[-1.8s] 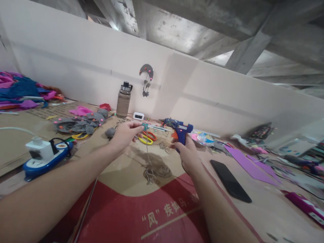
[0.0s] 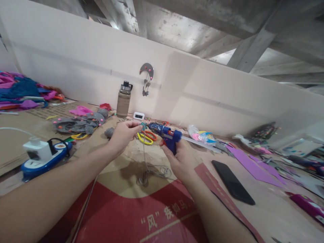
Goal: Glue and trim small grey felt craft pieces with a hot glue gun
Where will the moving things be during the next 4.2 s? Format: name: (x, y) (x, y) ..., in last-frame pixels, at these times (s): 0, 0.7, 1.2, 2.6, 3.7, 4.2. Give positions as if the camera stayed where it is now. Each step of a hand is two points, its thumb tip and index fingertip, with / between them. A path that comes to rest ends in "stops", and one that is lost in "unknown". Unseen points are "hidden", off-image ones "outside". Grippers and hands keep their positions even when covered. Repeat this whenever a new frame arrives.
blue hot glue gun: (168, 134) (166, 134) (167, 134) hidden (183, 155) (183, 155)
small teal piece with grey yarn: (143, 126) (144, 127) (144, 127) (148, 130) (151, 133) (150, 134)
left hand: (145, 127)/(144, 127) (145, 127)/(145, 127) (145, 127)/(145, 127) (147, 130)/(148, 129) (153, 134)/(152, 134) (151, 134)/(151, 137)
right hand: (164, 145)/(164, 137) (163, 145)/(162, 138) (163, 145)/(163, 140) (163, 138)/(168, 135) (156, 133)/(156, 135) (155, 134)/(155, 135)

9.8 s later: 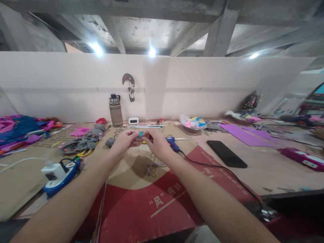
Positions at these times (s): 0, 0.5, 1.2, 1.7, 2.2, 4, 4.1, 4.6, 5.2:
blue hot glue gun: (172, 143) (165, 141) (159, 124) (149, 129) (147, 130) (161, 140) (166, 143) stops
small teal piece with grey yarn: (141, 134) (136, 127) (128, 126) (128, 126) (129, 127) (132, 129) (133, 129) (134, 129) (138, 133)
left hand: (141, 132)/(141, 134) (135, 127)/(134, 128) (131, 127)/(128, 128) (131, 127)/(127, 130) (131, 127)/(128, 129) (135, 130)/(132, 127) (136, 130)/(134, 128) (136, 130)/(134, 128) (141, 134)/(139, 131)
right hand: (143, 138)/(143, 138) (167, 140)/(172, 141) (157, 134)/(157, 131) (149, 138)/(150, 133) (149, 139)/(149, 135) (167, 139)/(170, 140) (165, 133)/(167, 134) (139, 137)/(141, 135) (144, 131)/(144, 136)

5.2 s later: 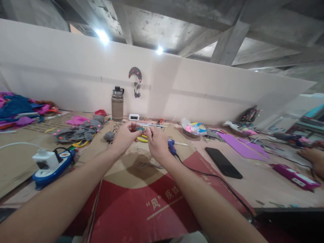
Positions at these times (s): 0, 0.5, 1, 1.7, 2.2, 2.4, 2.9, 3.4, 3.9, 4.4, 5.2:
small teal piece with grey yarn: (141, 130) (146, 134) (147, 135) (146, 134) (148, 134) (148, 134) (150, 136) (152, 138) (152, 136) (152, 134) (153, 133)
left hand: (145, 131)/(142, 128) (148, 138)/(149, 136) (148, 138)/(150, 139) (147, 135)/(148, 135) (150, 136)/(150, 135) (150, 135)/(149, 136) (150, 137)/(151, 136) (152, 138)/(156, 137) (153, 137)/(154, 135) (154, 137)/(154, 136) (154, 136)/(155, 133)
right hand: (148, 129)/(147, 134) (150, 127)/(149, 138) (150, 127)/(151, 139) (152, 134)/(151, 134) (152, 132)/(150, 136) (154, 131)/(152, 135) (155, 129)/(154, 137) (156, 129)/(155, 139) (158, 128)/(156, 136) (156, 129)/(153, 138) (155, 130)/(153, 138)

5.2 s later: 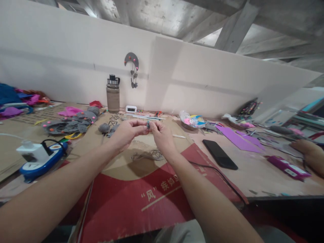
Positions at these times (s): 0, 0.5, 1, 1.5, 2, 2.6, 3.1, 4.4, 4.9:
left hand: (150, 128)/(151, 125) (149, 127)/(150, 128) (147, 126)/(147, 127) (146, 125)/(146, 126) (145, 123)/(145, 126) (145, 122)/(145, 124) (146, 123)/(146, 125) (146, 124)/(146, 126) (146, 125)/(148, 126)
right hand: (151, 121)/(149, 130) (150, 123)/(150, 131) (149, 123)/(148, 131) (147, 125)/(147, 131) stops

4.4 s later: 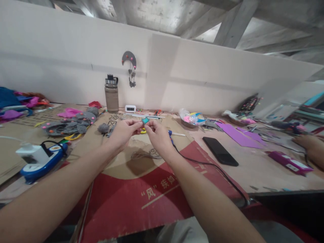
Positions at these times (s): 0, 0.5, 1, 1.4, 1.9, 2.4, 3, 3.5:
small teal piece with grey yarn: (145, 121) (147, 122) (145, 122) (144, 123) (147, 123) (146, 123) (145, 129) (143, 128)
left hand: (144, 123)/(144, 125) (145, 124)/(147, 125) (144, 124)/(143, 127) (144, 124)/(143, 128) (143, 122)/(144, 126) (145, 125)/(144, 126) (144, 129)/(144, 132) (143, 128)/(142, 129)

